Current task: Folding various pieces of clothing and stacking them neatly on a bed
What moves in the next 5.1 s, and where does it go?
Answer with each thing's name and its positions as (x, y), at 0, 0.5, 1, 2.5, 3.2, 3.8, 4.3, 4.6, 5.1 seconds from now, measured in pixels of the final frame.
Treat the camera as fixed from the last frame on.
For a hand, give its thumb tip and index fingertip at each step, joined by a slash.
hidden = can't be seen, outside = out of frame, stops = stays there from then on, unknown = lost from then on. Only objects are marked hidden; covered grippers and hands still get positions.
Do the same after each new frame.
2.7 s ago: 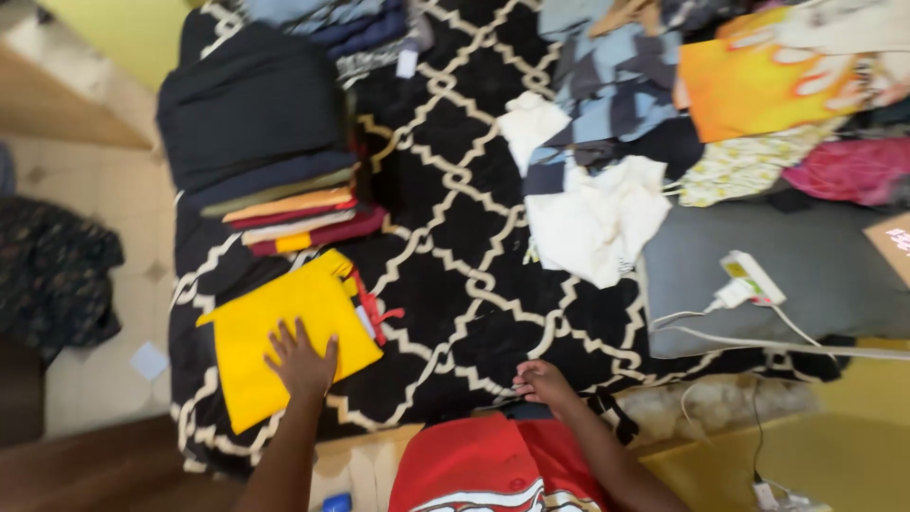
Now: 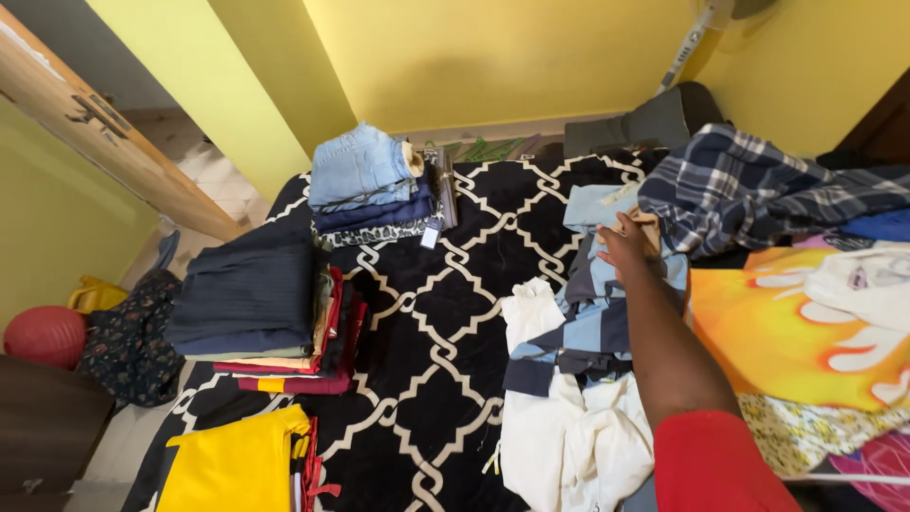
tan T-shirt: (643, 228) (611, 226) (525, 354) outside outside outside outside outside outside
right hand: (598, 227)/(620, 216) (603, 241)/(601, 230) (527, 405)/(494, 395) outside outside (511, 449)/(484, 436) (386, 486)/(390, 441) outside/(341, 464) outside/(345, 481)

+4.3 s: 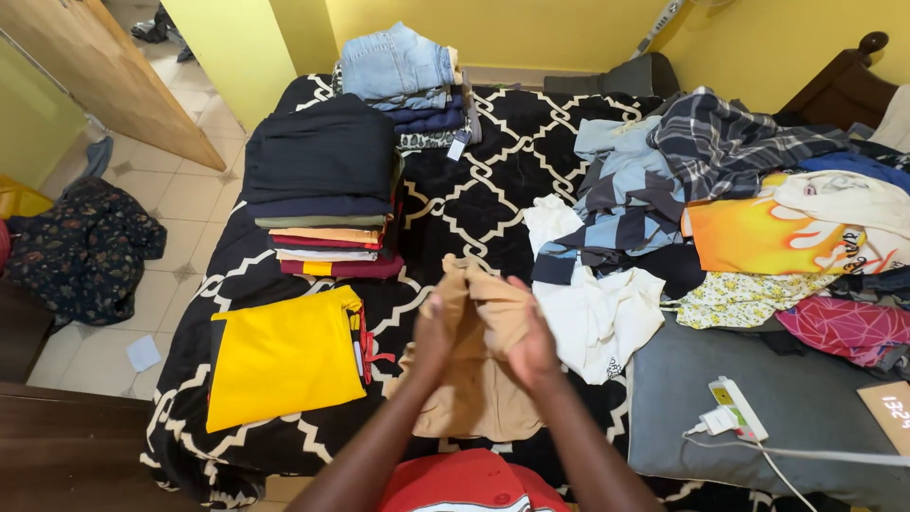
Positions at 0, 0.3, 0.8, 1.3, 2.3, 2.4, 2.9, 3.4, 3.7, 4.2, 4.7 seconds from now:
tan T-shirt: (476, 356) (472, 364) (480, 368) (488, 361) (510, 287) (512, 283) (542, 192) (464, 346) (464, 347) (470, 326) (468, 323)
left hand: (441, 292)/(443, 300) (476, 323)/(462, 294) (477, 347)/(483, 324) (477, 323)/(471, 292) (494, 221)/(485, 206) (495, 199)/(484, 186) (480, 174)/(472, 159) (420, 450)/(422, 426) (412, 454)/(415, 440) (421, 378)/(410, 363) (427, 356)/(413, 335)
right hand: (531, 298)/(514, 277) (497, 313)/(491, 284) (499, 328)/(498, 294) (552, 299)/(530, 276) (584, 212)/(584, 184) (581, 192)/(578, 174) (602, 155)/(605, 150) (505, 449)/(487, 438) (498, 452)/(489, 447) (505, 390)/(512, 373) (480, 359)/(499, 358)

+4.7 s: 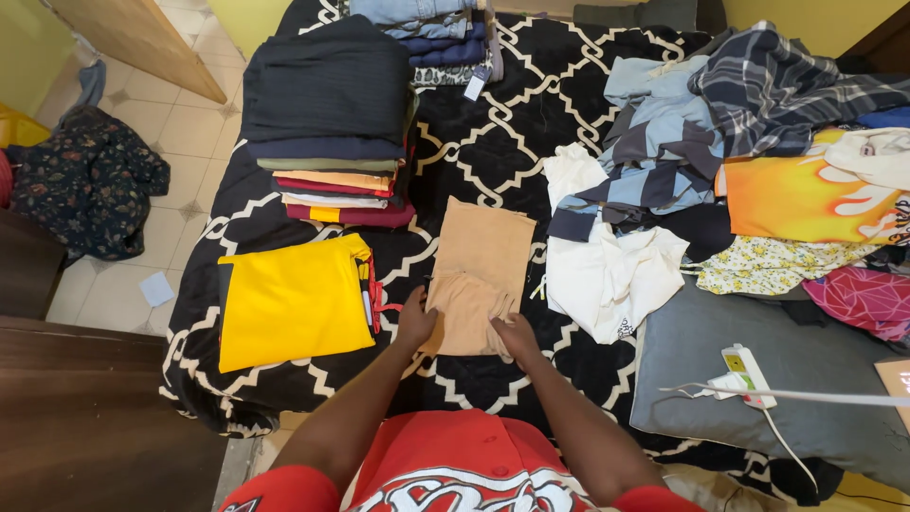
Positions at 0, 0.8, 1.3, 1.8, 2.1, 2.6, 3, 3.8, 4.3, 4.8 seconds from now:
tan T-shirt: (479, 279) (477, 271) (476, 274) (478, 273) (476, 279) (480, 302) (483, 289) (474, 318) (462, 347) (354, 283)
left hand: (435, 310)/(422, 289) (437, 278)/(438, 279) (433, 328)/(422, 328) (426, 328)/(417, 321) (423, 339)/(418, 320) (433, 301)/(439, 296) (459, 294)/(442, 288) (442, 327)/(445, 324) (426, 355)/(428, 334) (305, 305)/(296, 267)
right hand: (490, 316)/(508, 315) (492, 316)/(512, 283) (494, 337)/(512, 316) (484, 350)/(477, 319) (495, 344)/(480, 337) (508, 330)/(503, 319) (499, 304)/(527, 289) (497, 340)/(497, 333) (487, 370)/(484, 363) (388, 309)/(397, 275)

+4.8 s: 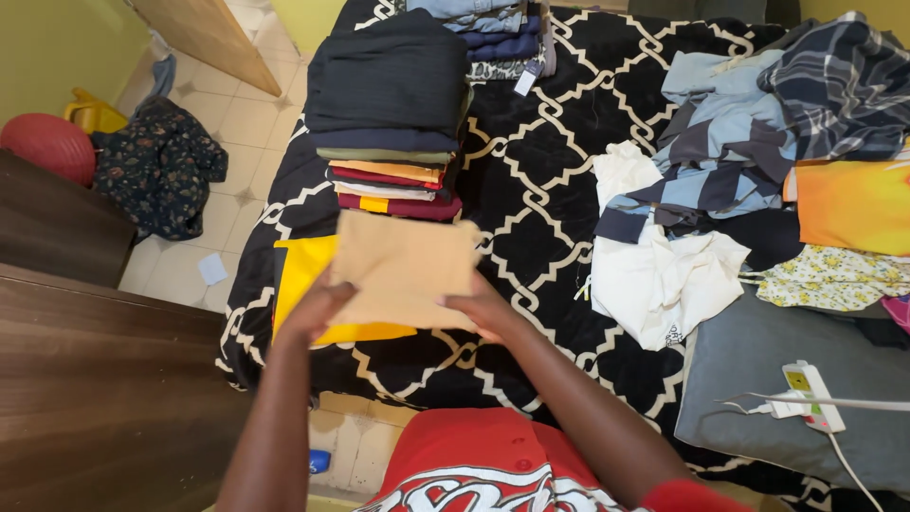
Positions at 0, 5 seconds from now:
tan T-shirt: (405, 270) (329, 272)
white collared shirt with orange flame print: (856, 206) (573, 291)
left hand: (359, 287)/(351, 251) (587, 302)/(586, 277)
right hand: (437, 297)/(445, 265) (657, 365)/(653, 349)

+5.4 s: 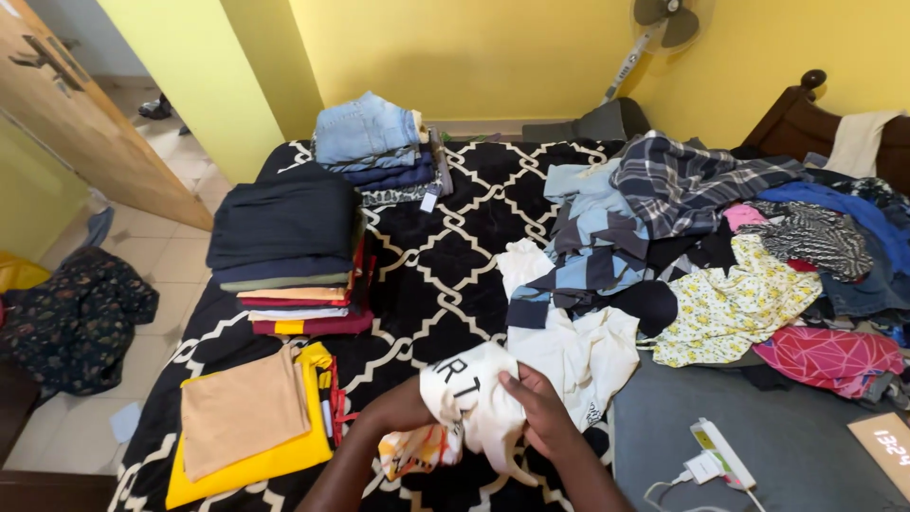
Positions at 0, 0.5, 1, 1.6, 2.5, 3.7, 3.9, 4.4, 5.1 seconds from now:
white collared shirt with orange flame print: (462, 412) (425, 429) (404, 416) (404, 450) (421, 451) (399, 409) (395, 411) (395, 402) (406, 407)
left hand: (446, 400)/(452, 363) (411, 400)/(418, 400) (362, 355)/(382, 347) (384, 390)/(389, 380) (376, 402)/(407, 394) (305, 357)/(334, 342) (303, 354)/(334, 340) (290, 358)/(324, 347) (320, 356)/(333, 365)
right hand: (501, 376)/(489, 365) (381, 451)/(395, 452) (470, 434)/(480, 431) (435, 423)/(431, 411) (494, 420)/(498, 410) (514, 368)/(498, 366) (503, 377)/(510, 355) (525, 339)/(522, 340) (516, 370)/(525, 343)

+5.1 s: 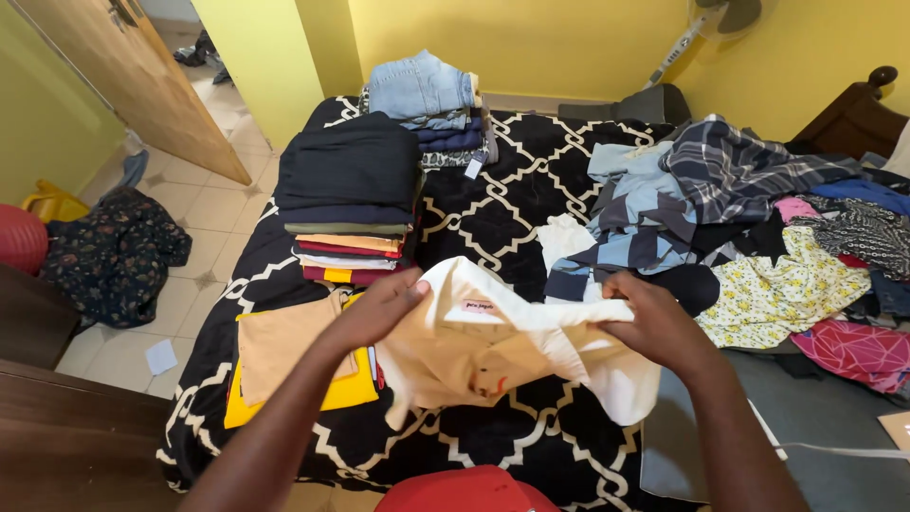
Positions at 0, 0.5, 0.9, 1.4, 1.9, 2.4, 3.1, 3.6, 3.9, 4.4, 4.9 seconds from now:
white collared shirt with orange flame print: (498, 346) (494, 320) (490, 317) (525, 332) (515, 318) (506, 329) (495, 344) (494, 340) (503, 333) (516, 344) (491, 349)
left hand: (426, 290)/(432, 300) (417, 294)/(430, 281) (415, 273)/(418, 267) (419, 294)/(424, 292) (393, 259)/(403, 243) (388, 278)/(392, 286) (404, 295)/(402, 276) (408, 297)/(410, 293) (411, 307)/(407, 301) (425, 321)/(431, 323) (449, 287)/(451, 290)
right hand: (601, 323)/(611, 299) (623, 277)/(629, 275) (632, 276)/(620, 290) (657, 272)/(663, 269) (665, 270)/(648, 269) (650, 288)/(633, 282) (608, 339)/(610, 320) (612, 292)/(610, 296) (644, 271)/(630, 277) (633, 278)/(606, 288) (558, 303)/(563, 292)

